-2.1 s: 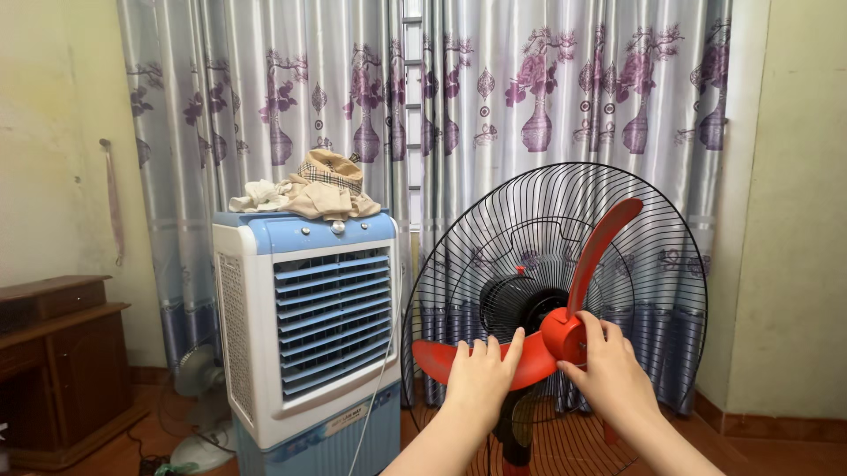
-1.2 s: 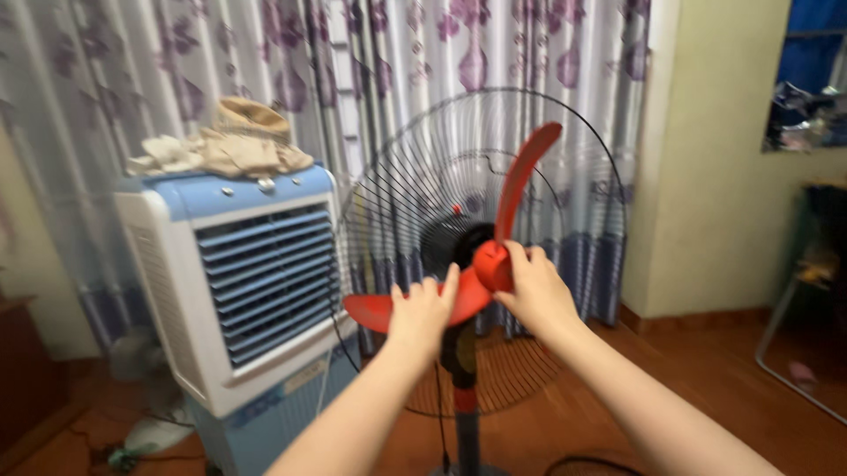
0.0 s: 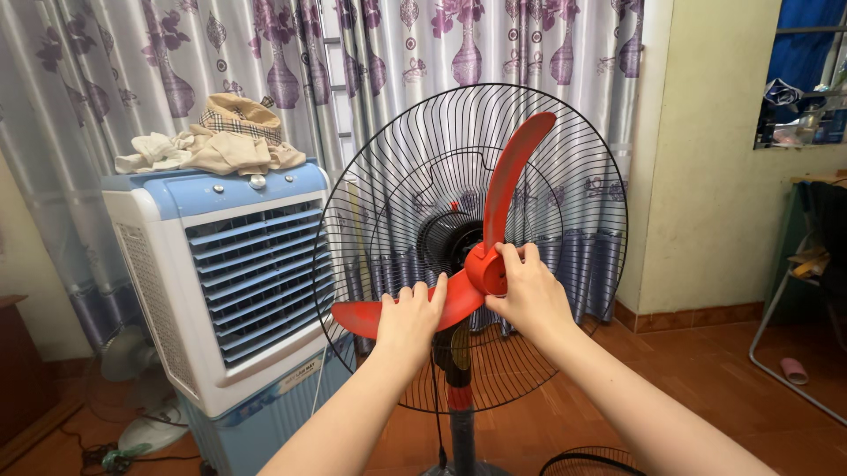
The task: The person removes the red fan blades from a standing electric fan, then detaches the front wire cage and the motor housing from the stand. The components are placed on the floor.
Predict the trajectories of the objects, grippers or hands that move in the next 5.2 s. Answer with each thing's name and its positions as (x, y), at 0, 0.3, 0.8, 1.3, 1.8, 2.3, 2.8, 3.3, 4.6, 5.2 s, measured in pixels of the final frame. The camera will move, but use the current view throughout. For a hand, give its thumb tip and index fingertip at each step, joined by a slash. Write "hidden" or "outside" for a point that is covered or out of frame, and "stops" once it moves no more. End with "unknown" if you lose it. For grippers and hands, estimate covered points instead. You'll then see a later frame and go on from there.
red three-blade fan propeller: (487, 268) (489, 271) (500, 277) (510, 289) (547, 301) (634, 328) (664, 355) (703, 443) (664, 431) outside
left hand: (414, 338)/(440, 273) (416, 335)/(440, 274) (417, 329)/(443, 274) (413, 343)/(445, 287) (437, 354)/(473, 295) (479, 371)/(485, 290) (429, 346)/(440, 281) (432, 332)/(443, 269) (566, 382)/(593, 335) outside/(678, 453)
right hand: (491, 300)/(501, 244) (494, 301)/(504, 245) (502, 310)/(518, 255) (511, 323)/(526, 264) (542, 340)/(566, 270) (624, 361)/(652, 292) (650, 384)/(686, 327) (686, 460)/(727, 419) (646, 444)/(680, 411) outside/(738, 469)

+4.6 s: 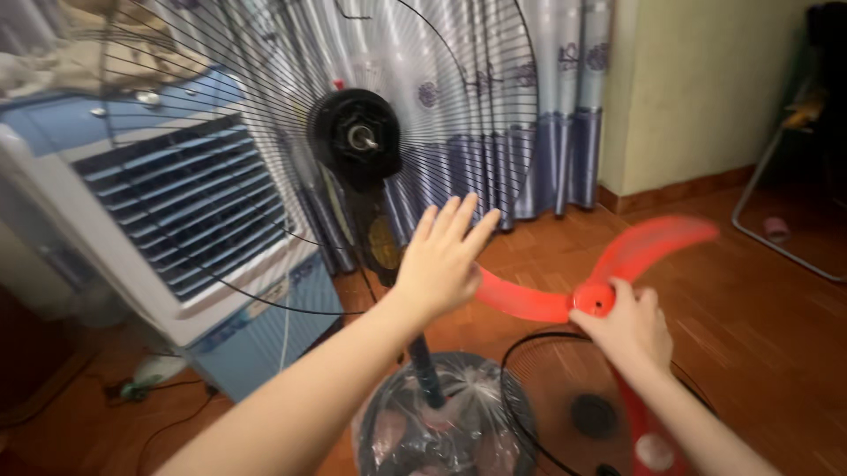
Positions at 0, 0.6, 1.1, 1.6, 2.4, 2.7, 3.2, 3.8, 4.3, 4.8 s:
red three-blade fan propeller: (594, 301) (649, 348) (653, 388) (632, 404) (609, 425) (604, 422) (604, 437) (608, 441) (614, 432) (662, 415)
black front wire cage: (596, 407) (596, 407) (596, 407) (596, 407) (596, 407) (606, 393) (611, 392) (612, 392) (607, 389) (606, 388)
left hand: (469, 265)/(492, 210) (592, 381)/(605, 321) (598, 419)/(608, 375) (594, 446)/(603, 402) (580, 472)/(591, 431) (597, 460)/(583, 417) (597, 475)/(574, 426) outside/(566, 456) outside/(566, 470) outside
right hand: (573, 316)/(615, 281) (627, 361)/(670, 329) (633, 399)/(670, 374) (615, 409)/(651, 395) (596, 425)/(624, 425) (591, 421)/(619, 431) (591, 442)/(623, 446) (597, 457)/(630, 438) (641, 450)/(645, 449) (692, 431)/(693, 426)

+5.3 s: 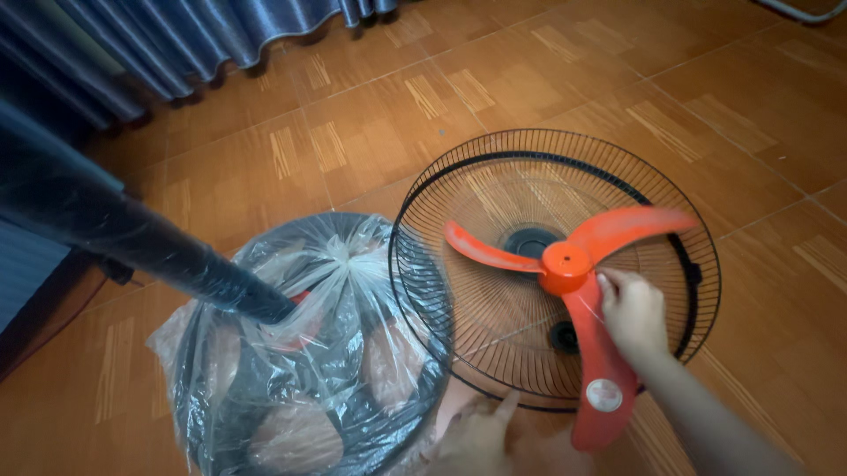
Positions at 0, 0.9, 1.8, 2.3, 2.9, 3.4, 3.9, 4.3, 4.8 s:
red three-blade fan propeller: (565, 266) (530, 264) (532, 280) (519, 297) stops
black round blade cap: (565, 337) (577, 320) (570, 331) (580, 347) (580, 347) (580, 347) hidden hidden hidden
left hand: (504, 458)/(511, 390) (561, 373)/(523, 314) (525, 406)/(509, 334) (498, 376)/(482, 293) (429, 287)/(414, 192) (295, 133)/outside unknown
right hand: (602, 277)/(605, 270) (563, 332)/(556, 291) (562, 382)/(564, 337) (567, 377)/(576, 362) (524, 274)/(538, 228) (515, 118)/outside unknown

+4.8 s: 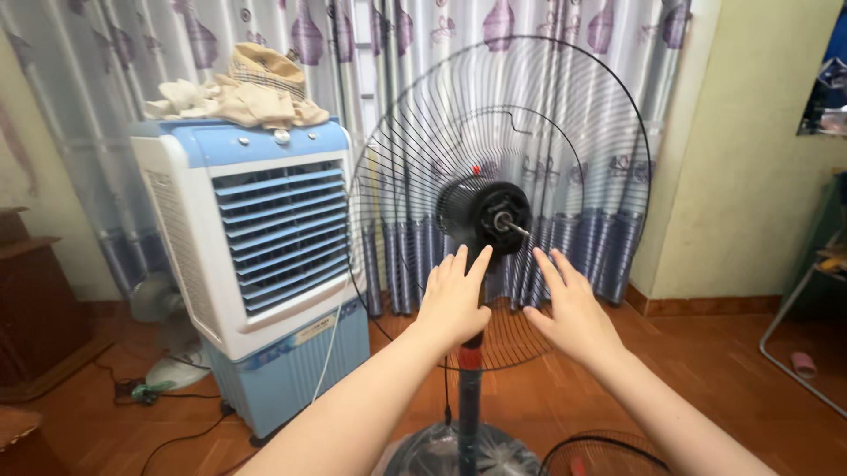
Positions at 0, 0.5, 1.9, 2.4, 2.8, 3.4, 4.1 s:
left hand: (479, 311)/(484, 246) (463, 307)/(464, 242) (421, 267)/(426, 211) (393, 205)/(379, 127) (386, 216)/(388, 168) (423, 223)/(415, 165) (564, 273)/(536, 190)
right hand: (527, 312)/(538, 249) (504, 275)/(520, 235) (501, 220)/(528, 202) (613, 150)/(665, 100) (558, 200)/(589, 147) (478, 269)/(474, 215) (551, 289)/(548, 288)

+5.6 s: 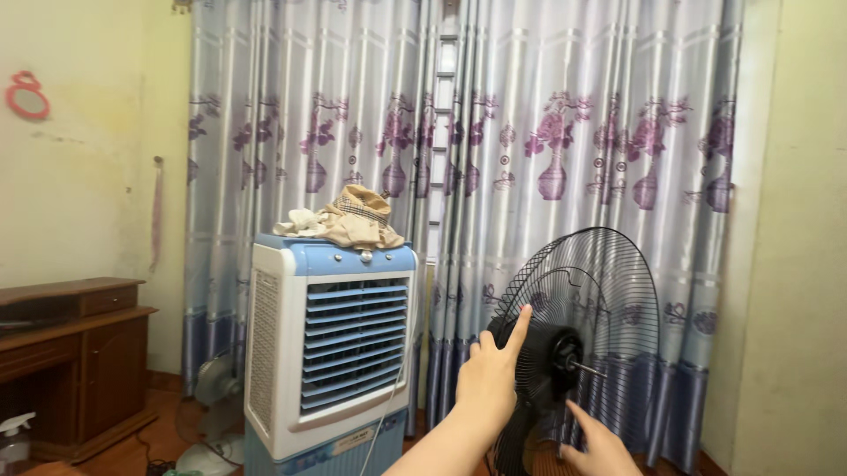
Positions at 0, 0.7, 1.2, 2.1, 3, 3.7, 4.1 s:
black standing fan with rear wire cage: (545, 353) (567, 377) (565, 372) (553, 360) stops
black cage locking nut: (568, 354) (568, 354) (568, 354) (578, 368) stops
left hand: (498, 387)/(518, 308) (508, 378)/(519, 301) (509, 368)/(522, 296) (482, 350)/(506, 287) (464, 343)/(488, 282) (469, 344)/(494, 284) (470, 345)/(495, 285)
right hand: (563, 449)/(571, 404) (587, 419)/(595, 369) (598, 395)/(617, 359) (574, 391)/(596, 378) (563, 380)/(598, 398) (571, 381)/(598, 394) (571, 384)/(598, 391)

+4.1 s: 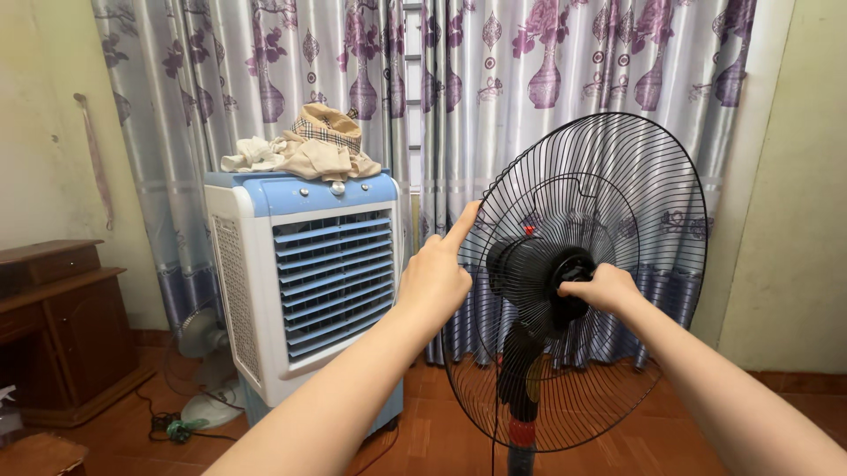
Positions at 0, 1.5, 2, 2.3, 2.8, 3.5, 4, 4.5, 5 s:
right hand: (563, 295)/(591, 298) (560, 300)/(586, 279) (560, 302)/(591, 282) (565, 305)/(593, 291) (568, 313)/(587, 283) (557, 291)/(590, 300) (567, 304)/(597, 292) (565, 301)/(592, 281) (568, 306)/(593, 275)

